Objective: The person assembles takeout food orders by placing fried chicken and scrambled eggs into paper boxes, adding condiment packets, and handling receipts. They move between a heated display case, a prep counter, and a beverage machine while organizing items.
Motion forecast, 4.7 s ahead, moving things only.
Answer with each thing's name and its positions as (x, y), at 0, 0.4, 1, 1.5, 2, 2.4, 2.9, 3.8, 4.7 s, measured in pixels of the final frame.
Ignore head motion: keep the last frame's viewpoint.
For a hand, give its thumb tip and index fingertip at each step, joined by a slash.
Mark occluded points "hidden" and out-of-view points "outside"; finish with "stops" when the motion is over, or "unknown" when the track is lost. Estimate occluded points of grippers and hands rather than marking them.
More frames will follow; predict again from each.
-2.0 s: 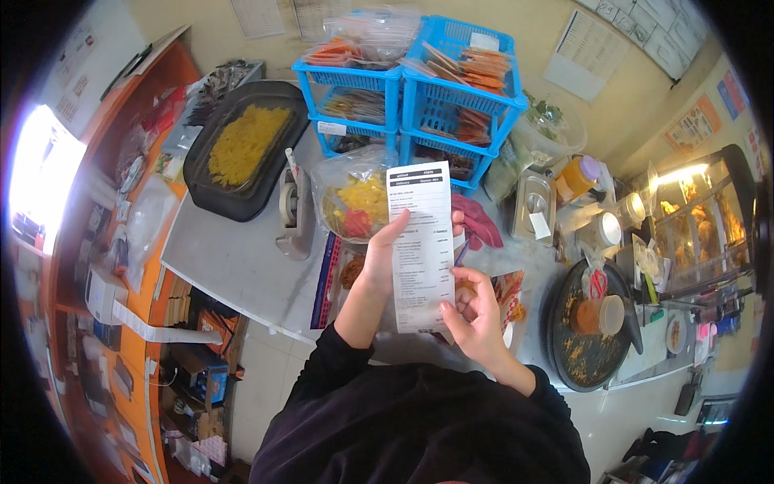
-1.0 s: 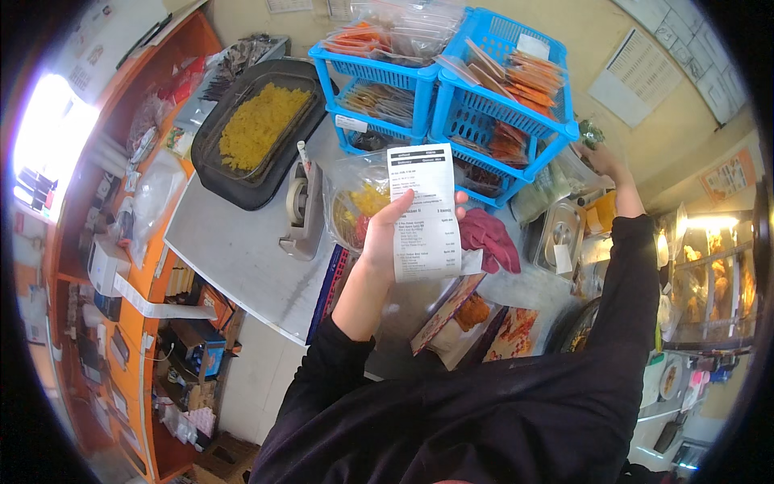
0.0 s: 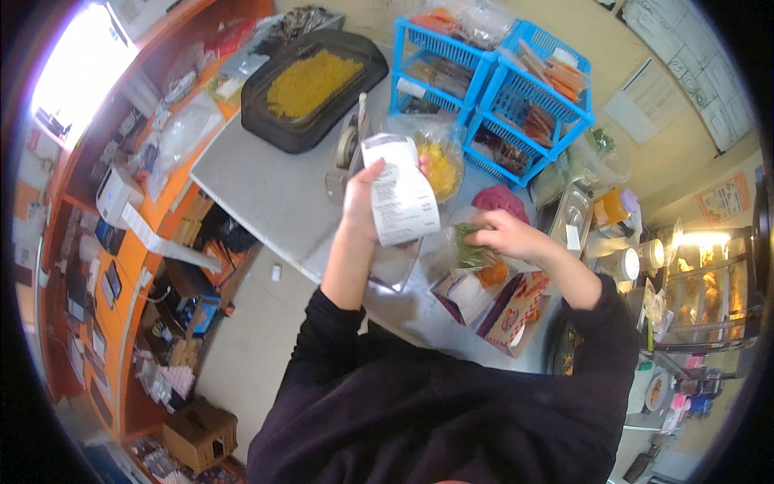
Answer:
white printed receipt: (400, 190) (311, 235) (343, 221) (386, 196) (416, 190) (443, 225) (475, 236) (462, 255) (349, 252)
small clear bag of greens: (467, 246) (379, 249) (372, 241) (372, 241) (372, 241) (372, 241) (372, 241) (372, 241) hidden
small clear bag of greens: (478, 249) (388, 253) (478, 276) (475, 283) stops
small clear bag of greens: hidden hidden hidden (603, 144) (613, 148) (568, 316) (537, 310) hidden hidden
left hand: (379, 161)/(415, 152) (284, 214)/(311, 194) (317, 195)/(348, 182) (368, 176)/(403, 166) (398, 167)/(435, 164) (430, 190)/(470, 193) (463, 203)/(497, 208) (448, 233)/(483, 225) (327, 242)/(353, 220)
right hand: (468, 234)/(464, 231) (377, 240)/(388, 241) (489, 279)/(496, 270) (584, 140)/(591, 136) (625, 144)/(629, 136) (578, 305)/(585, 291) (536, 311)/(546, 305) (474, 289)/(471, 286) (562, 114)/(562, 112)

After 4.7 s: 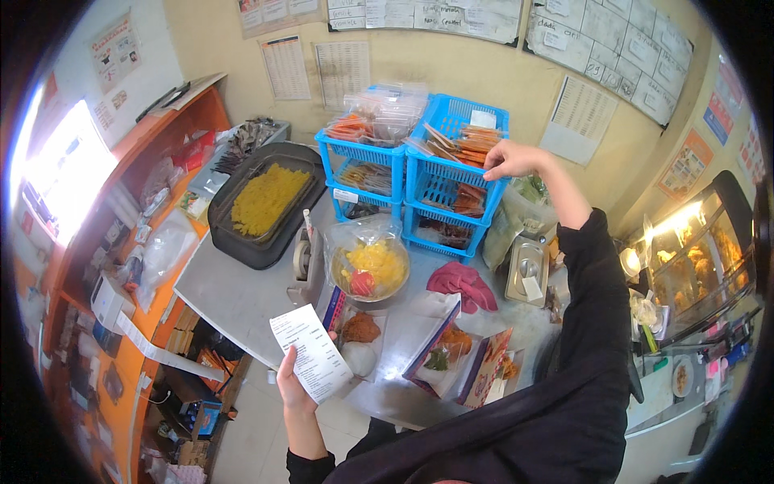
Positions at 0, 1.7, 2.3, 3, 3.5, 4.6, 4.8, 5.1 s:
white printed receipt: (312, 352) (207, 474) outside (125, 469) (112, 451) (179, 441) (152, 429) (118, 429)
left hand: (291, 346)/(312, 324) (195, 477)/(198, 461) outside (121, 472)/(124, 465) (108, 454)/(112, 447) (170, 441)/(188, 442) (144, 431)/(159, 431) (113, 432)/(123, 427)
right hand: (488, 177)/(490, 173) (283, 404)/(275, 389) (127, 412)/(123, 398) (92, 391)/(84, 375) (127, 420)/(121, 408) (247, 461)/(246, 451) (176, 431)/(176, 422) (114, 391)/(110, 375)

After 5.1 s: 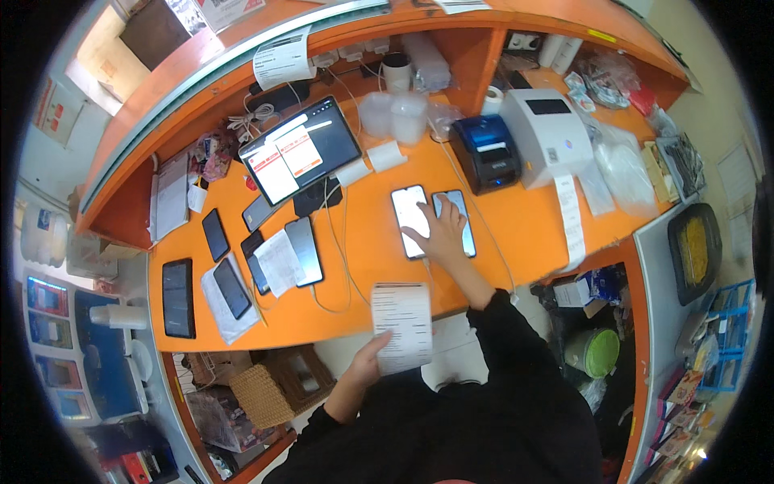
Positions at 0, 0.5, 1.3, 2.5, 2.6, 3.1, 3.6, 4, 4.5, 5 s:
white printed receipt: (403, 325) (364, 293) (413, 287) (611, 346) (628, 345) (682, 367) (693, 359) (694, 356) (693, 362) (673, 391)
orange sauce packet: hidden hidden hidden hidden hidden hidden hidden (734, 360) hidden (688, 407)
left hand: (390, 332)/(413, 323) (348, 295)/(370, 292) (396, 288)/(411, 287) (616, 342)/(613, 342) (632, 342)/(630, 341) (685, 365)/(684, 358) (698, 359)/(696, 346) (699, 356)/(695, 344) (698, 363)/(697, 347) (679, 387)/(671, 386)
right hand: (406, 232)/(421, 207) (407, 234)/(427, 215) (460, 289)/(482, 268) (653, 394)/(653, 392) (684, 398)/(683, 397) unknown

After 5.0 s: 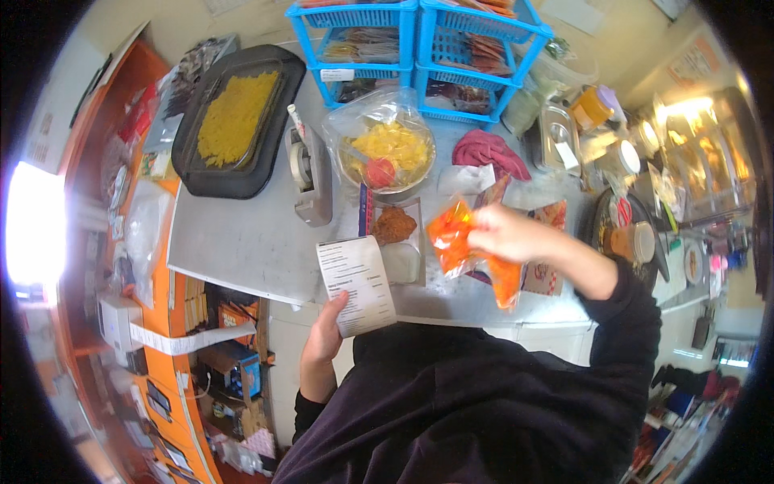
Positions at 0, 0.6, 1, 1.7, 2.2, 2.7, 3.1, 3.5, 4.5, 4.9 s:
white printed receipt: (357, 286) (359, 268) (409, 256) (451, 271) (406, 255) (468, 256) (498, 246) (508, 237) (535, 243) (539, 248)
orange sauce packet: (504, 278) (442, 333) (495, 340) (475, 302) (444, 280) (576, 303) (541, 273) (542, 272) hidden hidden
orange sauce packet: (451, 237) (426, 276) (499, 289) (484, 245) hidden hidden hidden hidden hidden hidden
left hand: (333, 292)/(351, 280) (335, 265)/(367, 256) (379, 245)/(412, 241) (424, 259)/(450, 253) (386, 248)/(408, 239) (441, 243)/(468, 242) (478, 224)/(496, 224) (495, 219)/(504, 213) (531, 214)/(539, 194) (541, 239)/(555, 214)
right hand: (466, 238)/(464, 245) (440, 286)/(443, 279) (504, 300)/(497, 286) (489, 260)/(485, 252) (460, 241)/(470, 232) (602, 270)/(578, 289) (550, 266)/(557, 269) (538, 285)/(553, 270) (538, 274)/(554, 242) (539, 276)/(559, 243)

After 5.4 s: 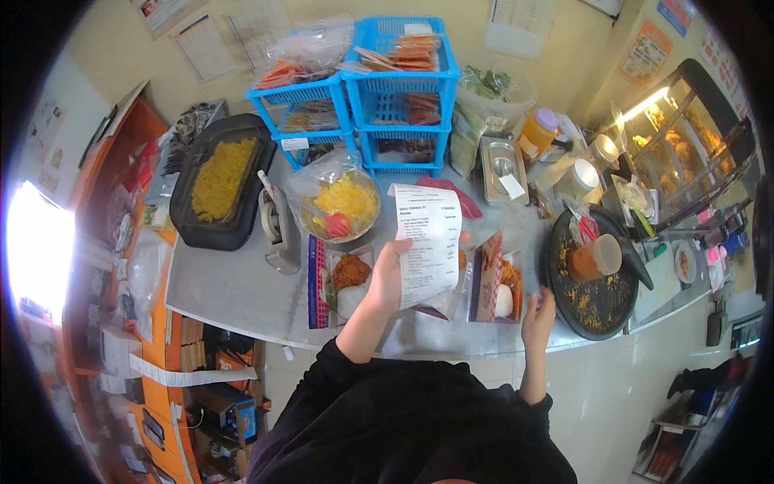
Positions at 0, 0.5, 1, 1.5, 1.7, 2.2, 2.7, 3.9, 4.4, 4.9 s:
white printed receipt: (428, 243) (389, 213) (363, 206) (341, 201) (324, 195) (322, 171) (316, 169) (321, 178) (302, 188) (262, 204)
left hand: (408, 239)/(447, 220) (368, 212)/(410, 194) (337, 205)/(384, 184) (312, 199)/(350, 171) (302, 194)/(336, 166) (299, 175)/(326, 151) (296, 170)/(324, 146) (297, 178)/(330, 155) (278, 193)/(308, 168) (241, 211)/(266, 186)
right hand: (533, 296)/(541, 288) (517, 282)/(521, 279) (428, 228)/(435, 223) (377, 226)/(395, 239) (471, 97)/(470, 103) (498, 105)/(499, 99) (433, 71)/(435, 57) (424, 86)/(435, 80) (375, 141)/(374, 133) (307, 138)/(303, 129)

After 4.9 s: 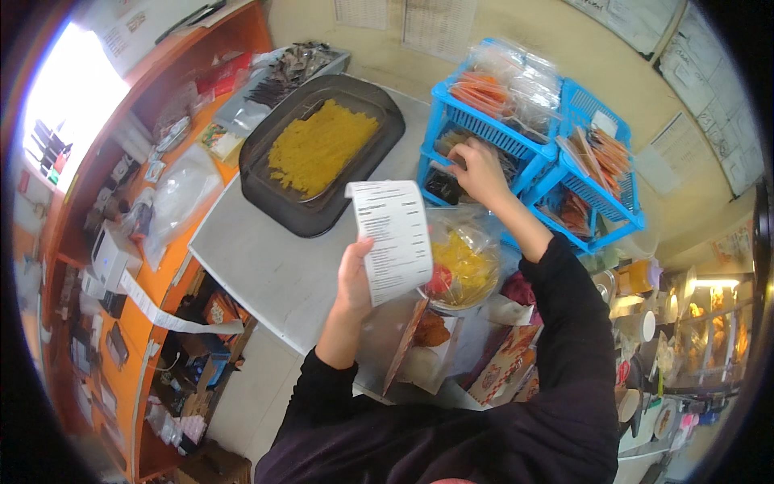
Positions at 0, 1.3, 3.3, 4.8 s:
white printed receipt: (393, 240) (411, 198) (425, 204) (406, 273)
clear packet of brown sauce: hidden hidden (446, 173) (489, 275)
left hand: (366, 239)/(401, 214) (394, 184)/(414, 176) (405, 200)/(427, 186) (381, 269)/(403, 248)
right hand: (453, 167)/(453, 155) (471, 166)/(470, 159) (456, 175)/(456, 163) (520, 267)/(515, 247)

